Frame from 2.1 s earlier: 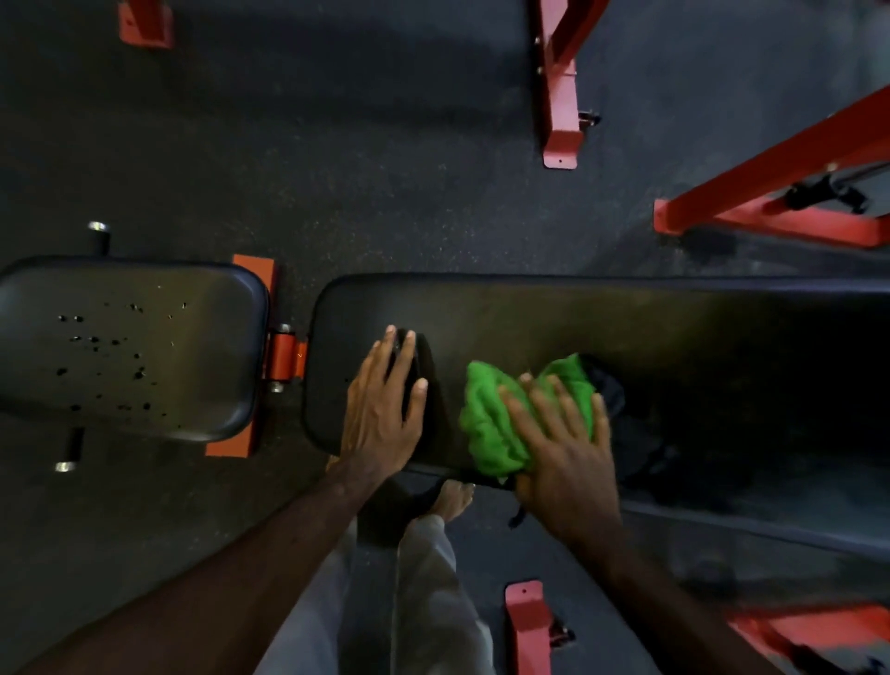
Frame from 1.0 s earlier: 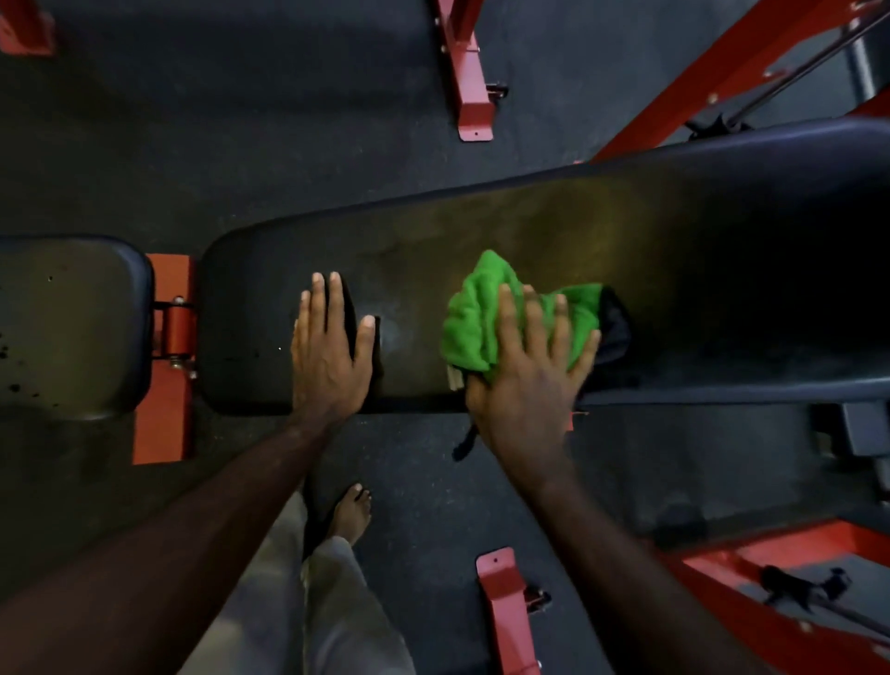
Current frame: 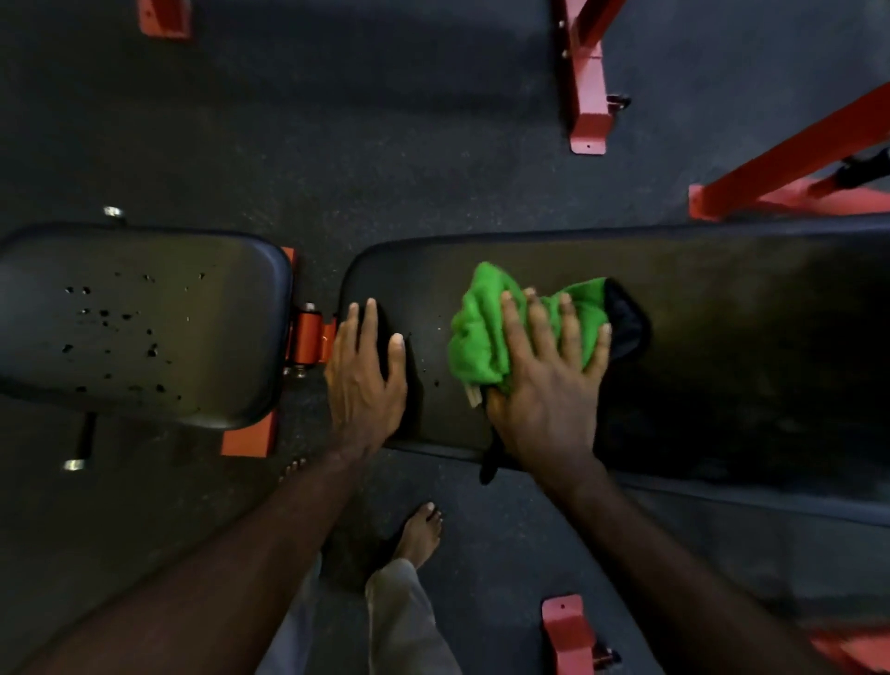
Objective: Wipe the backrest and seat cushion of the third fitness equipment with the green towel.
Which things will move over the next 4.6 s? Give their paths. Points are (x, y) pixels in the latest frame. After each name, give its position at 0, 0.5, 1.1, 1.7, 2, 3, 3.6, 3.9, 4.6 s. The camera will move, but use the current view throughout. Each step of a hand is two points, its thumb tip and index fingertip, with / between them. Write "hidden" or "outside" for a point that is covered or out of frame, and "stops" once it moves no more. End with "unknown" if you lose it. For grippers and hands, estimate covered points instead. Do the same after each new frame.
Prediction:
green towel: (535, 324) (450, 359) (441, 371) (445, 258) (411, 343) (408, 255) (368, 283) (385, 297) (362, 412)
left hand: (395, 336)/(369, 304) (378, 349)/(364, 315) (334, 356)/(331, 331) (347, 372)/(331, 342) (349, 385)/(326, 353) (350, 391)/(320, 355) (331, 388)/(319, 357) (325, 393)/(332, 367) (283, 377)/(335, 380)
right hand: (476, 383)/(512, 302) (415, 419)/(429, 333) (427, 434)/(426, 349) (412, 310)/(435, 234) (399, 402)/(395, 323) (384, 305)/(393, 238) (356, 342)/(347, 281) (376, 352)/(371, 291) (371, 467)/(344, 405)

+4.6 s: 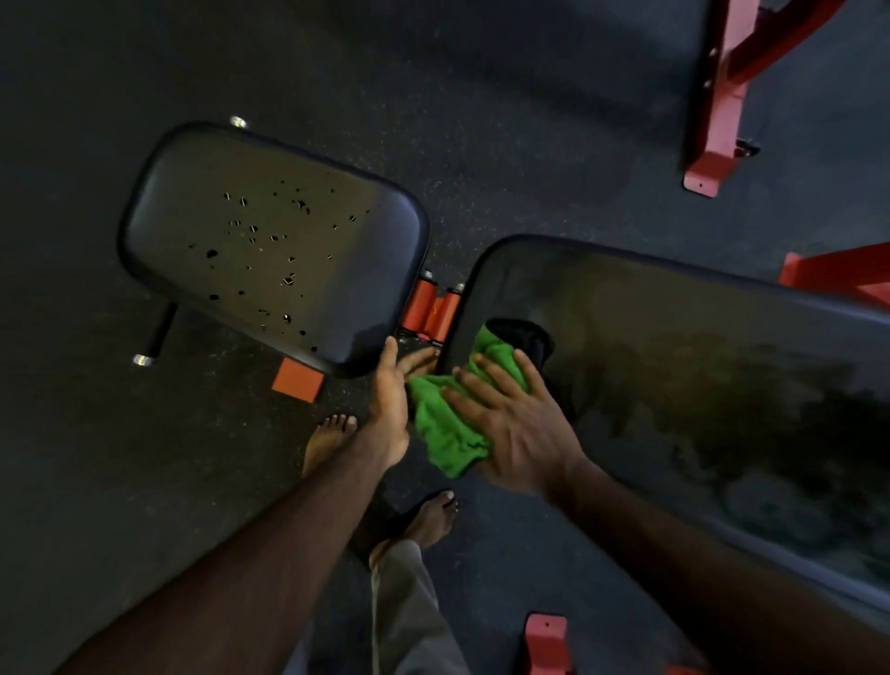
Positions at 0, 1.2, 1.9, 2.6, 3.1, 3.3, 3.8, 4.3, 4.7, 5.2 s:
green towel: (470, 397) (727, 448) (845, 490) (837, 408) (806, 394) outside (747, 312) (633, 277) (561, 263) (525, 257)
left hand: (398, 341)/(441, 356) (601, 384)/(591, 320) (667, 397)/(656, 335) (660, 396)/(655, 333) (664, 397)/(655, 334) (664, 400)/(657, 335) (657, 391)/(642, 329) (492, 349)/(455, 312) (469, 351)/(452, 318) (439, 355)/(433, 328)
right hand: (468, 454)/(453, 385) (653, 478)/(729, 412) (764, 507)/(848, 453) (760, 446)/(847, 373) (751, 439)/(808, 359) (848, 396)/outside (690, 344)/(741, 282) (577, 303)/(623, 250) (519, 297)/(554, 238) (482, 295)/(513, 242)

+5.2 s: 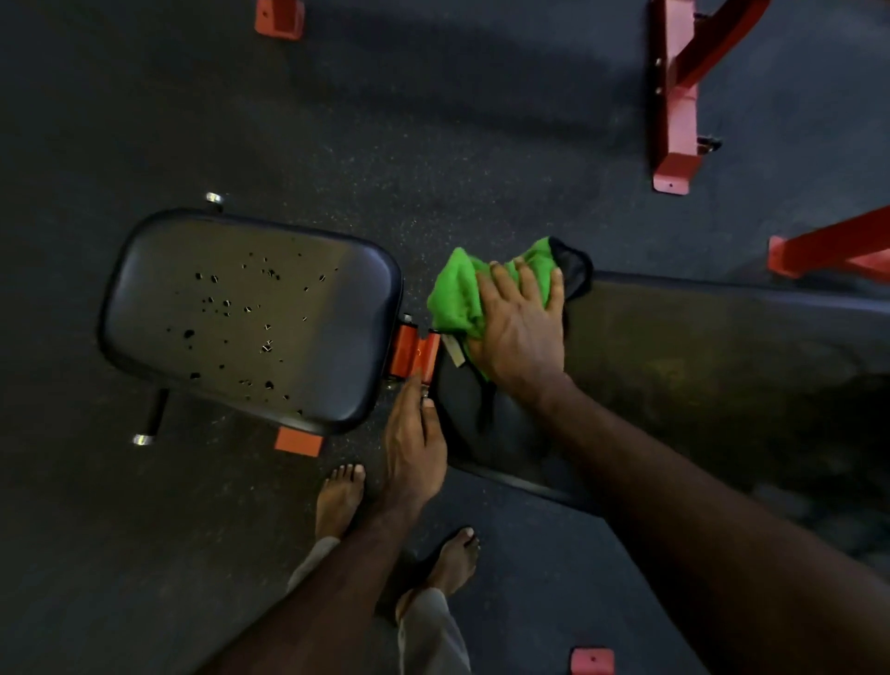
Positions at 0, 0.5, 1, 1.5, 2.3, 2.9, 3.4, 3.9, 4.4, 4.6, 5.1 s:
green towel: (496, 291) (510, 322) (605, 323) (681, 372) outside outside outside outside (876, 313) (702, 319) (547, 319)
left hand: (426, 399)/(418, 371) (420, 388)/(422, 369) (534, 354)/(515, 323) (608, 390)/(580, 337) (772, 434)/(737, 371) outside outside (888, 469)/(844, 398) (711, 399)/(671, 338) (667, 383)/(612, 337) (508, 387)/(477, 357)
right hand: (460, 334)/(483, 277) (477, 372)/(498, 310) (568, 370)/(602, 304) (649, 417)/(679, 343) (822, 431)/outside outside outside outside (821, 348)/(852, 292) (670, 363)/(690, 301) (527, 363)/(533, 298)

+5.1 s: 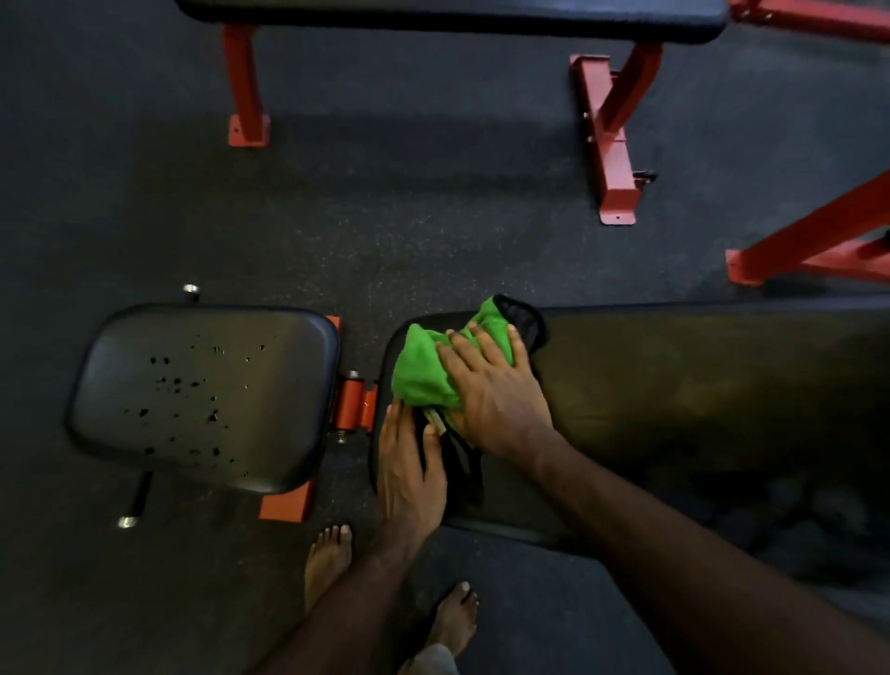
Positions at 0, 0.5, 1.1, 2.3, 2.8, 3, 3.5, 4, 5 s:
green towel: (456, 359) (389, 411) (311, 402) (424, 482) (481, 510) (477, 530) hidden hidden hidden
left hand: (429, 427)/(407, 402) (349, 455)/(358, 453) (282, 390)/(294, 400) (386, 398)/(403, 400) (506, 443)/(510, 473) (533, 436)/(528, 485) unknown
right hand: (438, 402)/(445, 342) (379, 464)/(392, 418) (282, 437)/(317, 411) (456, 458)/(465, 486) (534, 518)/(584, 447) (549, 540)/(550, 446) unknown

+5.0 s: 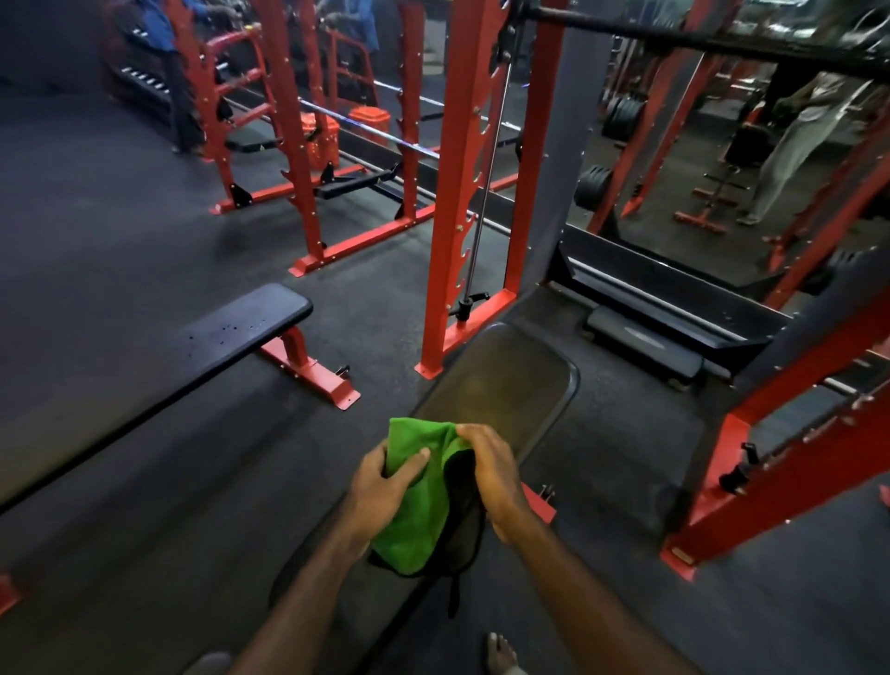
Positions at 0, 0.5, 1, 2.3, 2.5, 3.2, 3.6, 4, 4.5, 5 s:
green towel: (424, 494) (517, 405) (525, 389) (485, 424) (459, 422) (455, 468) (437, 518) (389, 557) (334, 605) (347, 667)
left hand: (427, 455)/(423, 452) (502, 401)/(496, 393) (499, 398)/(478, 389) (447, 445)/(425, 436) (445, 455)/(421, 447) (418, 498)/(395, 494) (394, 538)/(370, 539) (364, 567)/(344, 568) (317, 623)/(301, 621) outside
right hand: (458, 430)/(452, 441) (515, 392)/(532, 355) (507, 390)/(507, 352) (474, 417)/(452, 395) (444, 415)/(429, 385) (442, 458)/(419, 440) (425, 512)/(400, 499) (370, 557)/(349, 531) (314, 599)/(293, 573) (337, 667)/(304, 651)

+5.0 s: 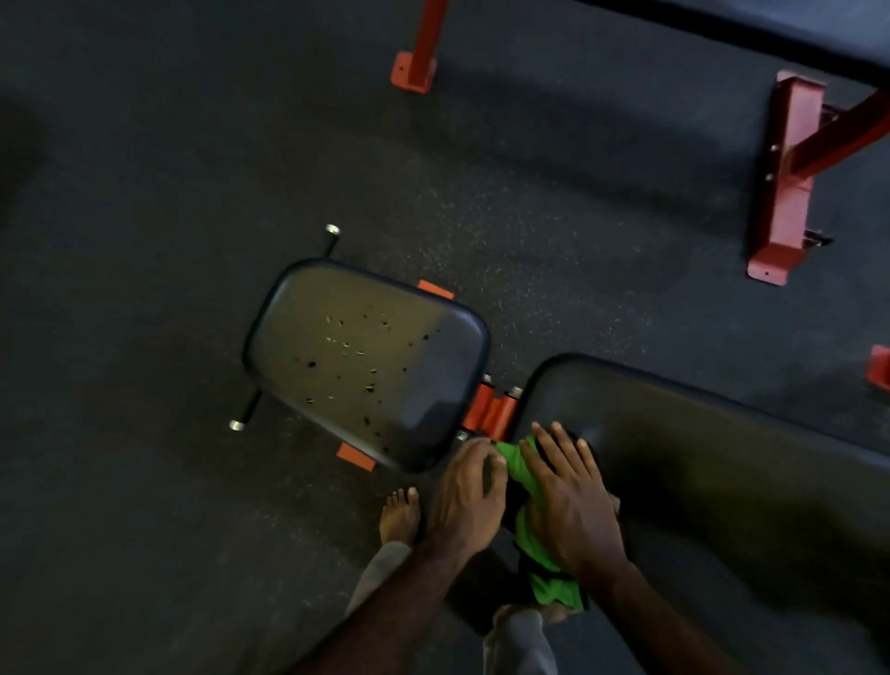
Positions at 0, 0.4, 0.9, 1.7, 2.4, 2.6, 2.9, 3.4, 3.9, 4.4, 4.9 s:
green towel: (535, 522) (466, 432) (421, 380) (396, 359) (425, 378) (418, 347) (440, 358) (433, 352) (409, 387) (364, 399) (372, 423)
left hand: (498, 454)/(497, 447) (432, 379)/(435, 369) (352, 276)/(343, 253) (353, 287)/(348, 261) (372, 309)/(367, 271) stops
right hand: (528, 503)/(527, 446) (478, 418)/(486, 374) (420, 355)/(457, 320) (393, 333)/(432, 300) (451, 354)/(488, 354) (421, 314)/(460, 298) (471, 328)/(499, 331) (459, 321)/(495, 321) (418, 356)/(468, 348) (358, 387)/(407, 353) (366, 417)/(420, 397)

